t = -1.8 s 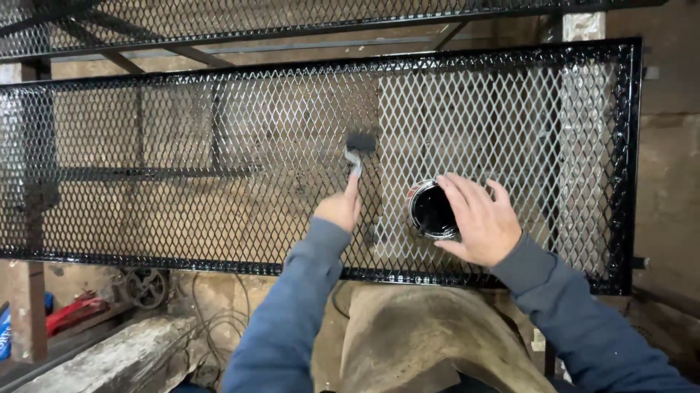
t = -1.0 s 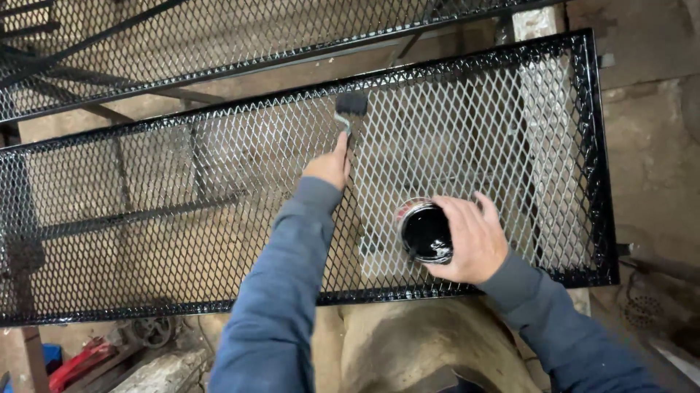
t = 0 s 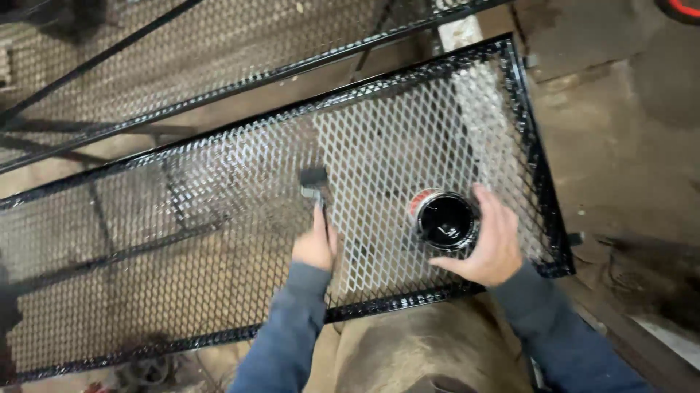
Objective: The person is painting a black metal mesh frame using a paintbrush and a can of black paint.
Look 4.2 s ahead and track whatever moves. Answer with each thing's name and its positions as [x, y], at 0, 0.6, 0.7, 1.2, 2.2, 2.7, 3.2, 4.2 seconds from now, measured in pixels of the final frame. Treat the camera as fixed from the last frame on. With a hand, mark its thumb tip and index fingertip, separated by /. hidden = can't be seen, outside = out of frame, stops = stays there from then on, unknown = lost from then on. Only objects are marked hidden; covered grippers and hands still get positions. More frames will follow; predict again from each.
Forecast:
small black paint roller: [315, 195] [326, 243] [314, 216] [329, 281] [336, 225] [350, 240] [327, 243] [370, 238]
left hand: [332, 227]/[313, 203] [341, 272]/[322, 251] [334, 249]/[312, 226] [344, 314]/[326, 288] [347, 265]/[333, 238] [312, 264]/[342, 244] [285, 265]/[316, 245] [330, 257]/[362, 239]
right hand: [435, 260]/[482, 191] [459, 253]/[507, 203] [459, 254]/[503, 202] [463, 254]/[504, 207] [462, 275]/[500, 234] [467, 284]/[506, 247] [480, 294]/[519, 262] [473, 273]/[511, 229]

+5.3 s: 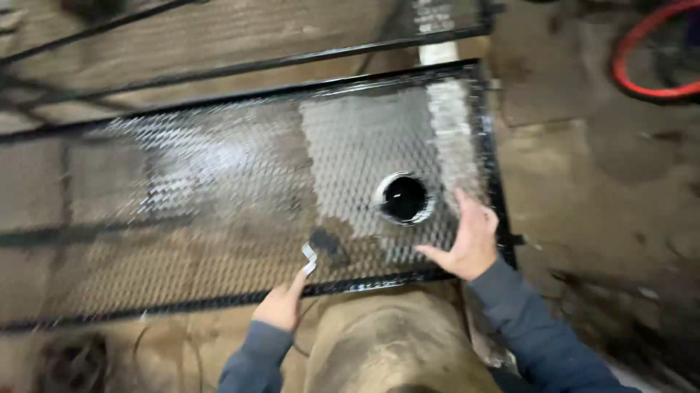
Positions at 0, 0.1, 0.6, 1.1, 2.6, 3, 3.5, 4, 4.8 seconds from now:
small black paint roller: [311, 261] [307, 260] [407, 109] [469, 100] [289, 138] [291, 182] [304, 183] [336, 175] [419, 155]
open can of black paint: [404, 198] [404, 198] [404, 198] [404, 198] [404, 198] [429, 163] [433, 167] [421, 168] [421, 168]
black-handled paintbrush: hidden hidden [408, 147] [408, 147] hidden hidden hidden hidden [481, 126]
left hand: [295, 300]/[302, 269] [291, 299]/[298, 269] [387, 125]/[395, 108] [447, 87]/[453, 90] [273, 164]/[274, 152] [271, 214]/[274, 198] [280, 214]/[280, 194] [312, 205]/[316, 184] [391, 182]/[410, 163]
right hand: [421, 248]/[462, 189] [432, 249]/[477, 198] [473, 265]/[516, 237] [486, 272]/[525, 247] [419, 194]/[454, 127] [417, 182]/[452, 124] [412, 182]/[458, 134] [402, 169]/[409, 156] [469, 158]/[478, 149]

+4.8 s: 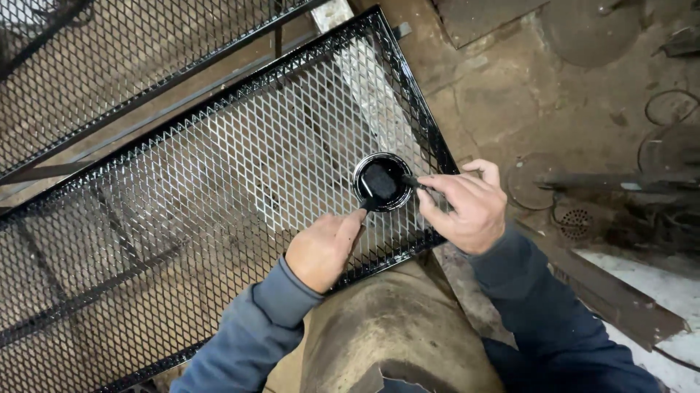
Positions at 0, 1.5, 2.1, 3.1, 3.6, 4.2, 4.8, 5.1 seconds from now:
small black paint roller: [370, 199] [376, 191] [376, 188] [372, 187] [371, 186] [373, 187] stops
black-handled paintbrush: [413, 182] [419, 192] [413, 195] [414, 192] [416, 190] [410, 196] [407, 195] [418, 188]
left hand: [351, 237]/[363, 211] [358, 224]/[369, 199] [359, 219]/[369, 195] [355, 221]/[367, 195] [354, 215]/[365, 193] [354, 220]/[366, 197] [358, 215]/[369, 191] [355, 221]/[368, 196]
right hand: [422, 191]/[427, 182] [430, 204]/[434, 196] [424, 204]/[428, 198] [427, 203]/[430, 197] [427, 199]/[431, 193] [424, 205]/[429, 201] [417, 205]/[422, 200] [434, 204]/[439, 200]

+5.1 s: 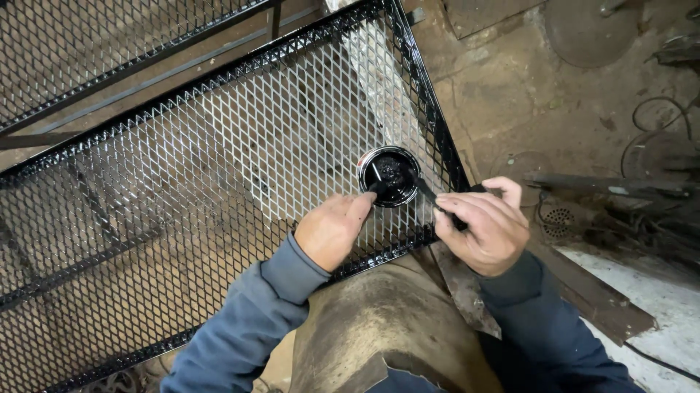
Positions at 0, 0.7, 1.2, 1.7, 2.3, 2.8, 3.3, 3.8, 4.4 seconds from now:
small black paint roller: [380, 184] [282, 237] [257, 189] [242, 167] [241, 155] [251, 197] [225, 139] [235, 89] [251, 85]
black-handled paintbrush: [424, 189] [417, 179] [403, 192] [394, 179] stops
left hand: [356, 219]/[370, 193] [275, 281]/[269, 267] [270, 214]/[259, 200] [264, 193]/[245, 179] [267, 181]/[244, 164] [272, 233]/[254, 213] [236, 181]/[222, 155] [246, 127]/[235, 105] [257, 126]/[245, 100]
right hand: [439, 207]/[445, 203] [429, 184]/[436, 176] [400, 198]/[403, 188] [398, 208]/[410, 182] [389, 242]/[395, 227] [388, 239]/[392, 227] [388, 244]/[391, 231] stops

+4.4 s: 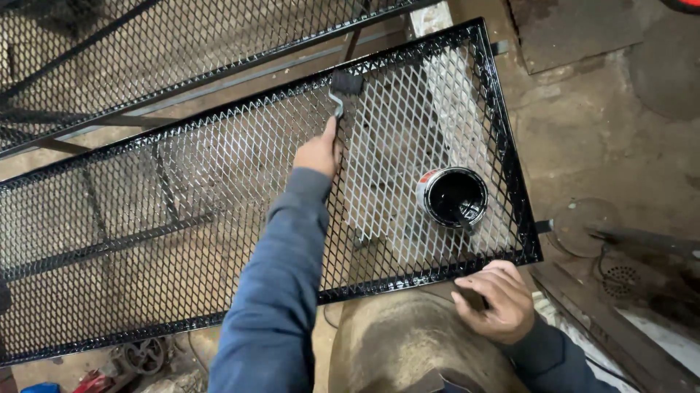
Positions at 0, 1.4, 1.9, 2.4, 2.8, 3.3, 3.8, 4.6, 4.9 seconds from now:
small black paint roller: [339, 104] [347, 227] [304, 172] [322, 260] [315, 236] [338, 215] [362, 156] [364, 172] [363, 81]
open can of black paint: [453, 196] [453, 196] [453, 196] [459, 203] [461, 195] [503, 254] [499, 290] [501, 284] [507, 288]
black-handled paintbrush: [464, 219] [464, 219] [464, 219] [470, 233] [476, 225] [523, 305] [518, 339] [532, 329] [553, 331]
left hand: [336, 142]/[331, 117] [364, 267]/[344, 237] [328, 202]/[303, 183] [334, 294]/[315, 267] [329, 276]/[312, 246] [316, 251]/[328, 224] [368, 195]/[358, 169] [372, 207]/[363, 180] [371, 114]/[359, 91]
right hand: [456, 291]/[463, 279] [471, 293]/[478, 284] [461, 246]/[502, 200] [434, 230]/[482, 181] [435, 222]/[482, 181] [467, 279]/[530, 252] [465, 311]/[541, 280] [472, 308]/[547, 272] [473, 314]/[545, 272]

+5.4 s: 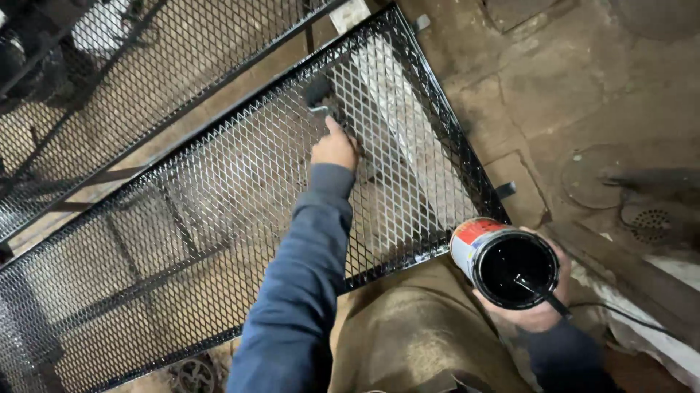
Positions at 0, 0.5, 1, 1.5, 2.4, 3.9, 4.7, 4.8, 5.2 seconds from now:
small black paint roller: [324, 109] [357, 195] [355, 217] [353, 233] [405, 197] [411, 207] [347, 214] [365, 209] [399, 186]
open can of black paint: [507, 263] [506, 262] [506, 261] [506, 261] [520, 302] [537, 312] [537, 300] [540, 300] [531, 296]
black-handled paintbrush: [553, 301] [553, 299] [546, 300] [547, 299] [543, 351] [528, 358] [532, 347] stops
left hand: [350, 138]/[327, 119] [372, 231]/[354, 201] [374, 251]/[351, 224] [366, 269]/[347, 240] [371, 226]/[394, 202] [372, 229]/[400, 211] [319, 239]/[340, 219] [335, 234]/[355, 213] [364, 213]/[388, 190]
right hand: [475, 297]/[532, 235] [475, 292]/[535, 237] [475, 294]/[532, 236] [476, 295]/[534, 236] [479, 320]/[564, 291] [500, 328]/[603, 310] [500, 315]/[600, 294] [502, 313]/[602, 295] [497, 320]/[589, 285]

